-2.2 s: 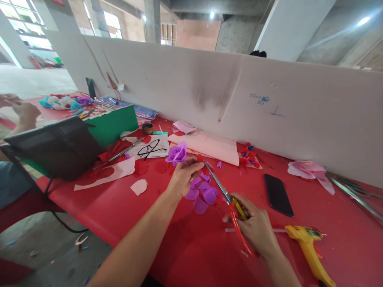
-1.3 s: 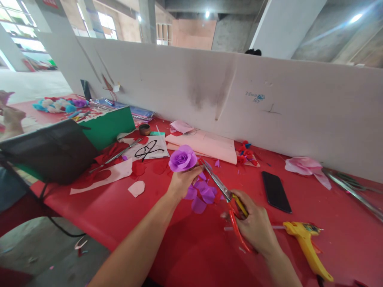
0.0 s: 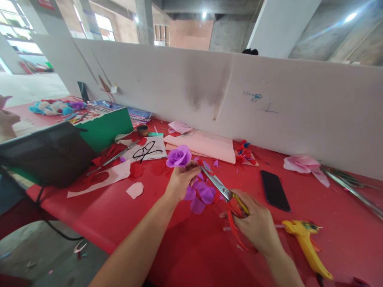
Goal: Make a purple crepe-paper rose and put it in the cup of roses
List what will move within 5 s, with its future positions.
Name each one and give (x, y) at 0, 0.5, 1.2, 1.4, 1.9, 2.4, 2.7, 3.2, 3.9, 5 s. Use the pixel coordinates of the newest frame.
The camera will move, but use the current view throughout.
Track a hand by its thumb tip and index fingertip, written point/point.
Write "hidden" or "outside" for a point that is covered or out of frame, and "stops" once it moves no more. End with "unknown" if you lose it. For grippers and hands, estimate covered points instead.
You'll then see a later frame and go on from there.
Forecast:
purple crepe-paper rose: (179, 157) (177, 161) (178, 160) (177, 159) (177, 160) (180, 162) (180, 158) (200, 168) (210, 172) (203, 171)
red and yellow handled scissors: (229, 196) (229, 195) (228, 196) (228, 197) (228, 198) (228, 199) (233, 191) (240, 186) (241, 187) (256, 191)
left hand: (203, 168)/(199, 169) (203, 168)/(200, 168) (203, 167)/(199, 168) (202, 168)/(197, 167) (202, 166)/(199, 167) (204, 169)/(203, 170) (205, 169)/(202, 170) (221, 185)/(218, 187) (232, 195)/(223, 196) (233, 197)/(227, 194)
right hand: (230, 209)/(228, 194) (230, 209)/(229, 192) (231, 211)/(226, 194) (234, 212)/(226, 195) (229, 211)/(227, 195) (234, 212)/(225, 196) (232, 202)/(233, 192) (228, 199)/(232, 191) (230, 198)/(234, 191) (236, 196)/(246, 190)

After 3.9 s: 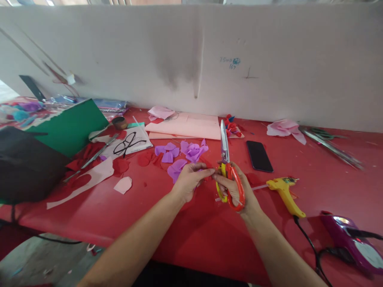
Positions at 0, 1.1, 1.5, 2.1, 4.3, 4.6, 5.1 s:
purple crepe-paper rose: (194, 152) (186, 152) (178, 150) (175, 149) (152, 142) stops
red and yellow handled scissors: (226, 160) (239, 161) (234, 162) (230, 161) (209, 177) stops
left hand: (217, 169)/(209, 172) (218, 171)/(213, 170) (210, 165)/(205, 166) (206, 161)/(201, 163) (183, 148)/(181, 152) (183, 149)/(182, 150) (184, 149)/(180, 154)
right hand: (215, 173)/(220, 165) (221, 170)/(231, 162) (219, 172)/(226, 162) (221, 171)/(224, 162) (210, 186)/(205, 179) (208, 186)/(205, 178) (212, 181)/(206, 179)

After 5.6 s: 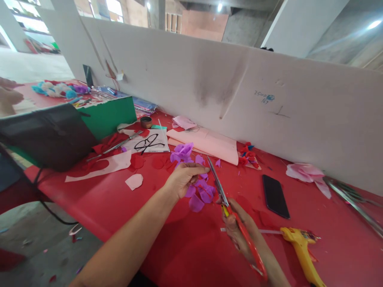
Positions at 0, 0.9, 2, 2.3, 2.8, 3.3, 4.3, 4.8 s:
purple crepe-paper rose: (183, 152) (186, 153) (213, 170) (216, 176) (213, 179) (203, 187) (233, 180) (227, 175)
red and yellow handled scissors: (225, 203) (236, 193) (245, 199) stops
left hand: (211, 170)/(206, 172) (212, 172)/(206, 176) (224, 196)/(221, 195) (232, 209)/(229, 203) (210, 208)/(212, 201) (199, 215)/(202, 206) (229, 189)/(224, 192) (224, 189)/(220, 189)
right hand: (227, 214)/(219, 202) (230, 201)/(233, 192) (237, 192)/(238, 190) (243, 195)/(244, 193) (243, 194)/(244, 193) (218, 205)/(220, 204) (242, 194)/(244, 192) (236, 197)/(237, 194)

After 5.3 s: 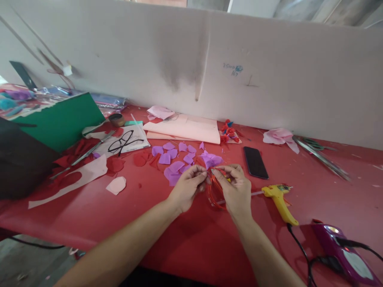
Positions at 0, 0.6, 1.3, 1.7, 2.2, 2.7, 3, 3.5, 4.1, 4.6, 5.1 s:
purple crepe-paper rose: (210, 160) (210, 162) (211, 157) (209, 160) (212, 162) (204, 165) (194, 156) (182, 151) (198, 153) (204, 158) (206, 159)
left hand: (209, 173)/(205, 174) (210, 172)/(205, 176) (207, 172)/(203, 171) (206, 176)/(202, 172) (211, 177)/(208, 174) (203, 176)/(198, 169) (193, 168)/(189, 161) (182, 164)/(180, 163) (194, 168)/(189, 166) (202, 170)/(196, 170) (206, 171)/(200, 172)
right hand: (216, 171)/(216, 169) (217, 170)/(217, 169) (224, 175)/(232, 168) (218, 178)/(222, 175) (213, 176)/(222, 180) (214, 178)/(218, 178) (212, 177)/(213, 178) (214, 174)/(214, 181) (214, 174)/(208, 171) (208, 177)/(209, 169) (211, 175)/(210, 172)

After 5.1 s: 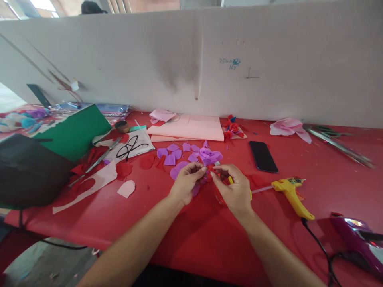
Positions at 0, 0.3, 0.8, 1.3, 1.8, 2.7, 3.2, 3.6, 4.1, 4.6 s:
purple crepe-paper rose: (209, 157) (207, 157) (188, 148) (203, 153) (198, 150) (197, 152) (192, 151) (193, 147) stops
yellow hot glue gun: (288, 189) (288, 189) (288, 189) (290, 191) (342, 169) (274, 170) (256, 161) (244, 170) (231, 176) (233, 179)
left hand: (210, 169)/(204, 171) (207, 168)/(202, 170) (189, 157)/(185, 160) (201, 165)/(198, 166) (197, 163)/(194, 164) (198, 166)/(196, 165) (196, 162)/(192, 163) (196, 159)/(194, 162) (199, 161)/(196, 163) (199, 160)/(198, 163)
right hand: (215, 173)/(214, 170) (214, 173)/(213, 172) (277, 173)/(273, 164) (287, 197)/(293, 190) (339, 178)/(353, 158) (249, 172)/(250, 170) (239, 165)/(238, 167) (233, 176)/(227, 176) (220, 183)/(221, 178) (221, 185)/(221, 181)

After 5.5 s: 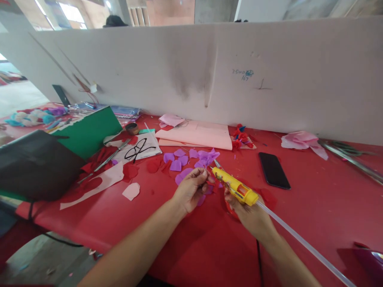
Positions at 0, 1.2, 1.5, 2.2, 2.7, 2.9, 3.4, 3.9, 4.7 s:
purple crepe-paper rose: (207, 159) (208, 159) (206, 156) (175, 141) (190, 146) (192, 148) (196, 154) (212, 162) (214, 165)
yellow hot glue gun: (236, 188) (235, 189) (241, 186) (300, 209) (295, 213) stops
small red paper strip: hidden hidden hidden hidden hidden hidden (217, 183) (220, 177) (219, 170)
left hand: (210, 173)/(207, 176) (211, 174)/(207, 176) (209, 172)/(205, 175) (183, 155)/(180, 158) (193, 163)/(190, 164) (195, 163)/(192, 166) (199, 167)/(196, 169) (213, 179)/(210, 180) (216, 183)/(213, 184)
right hand: (226, 195)/(226, 192) (223, 195)/(228, 197) (231, 192)/(231, 196) (298, 217)/(305, 215) (217, 194)/(210, 195) (219, 183)/(215, 182) (219, 180)/(218, 181) (225, 175)/(228, 175) (220, 175)/(221, 175)

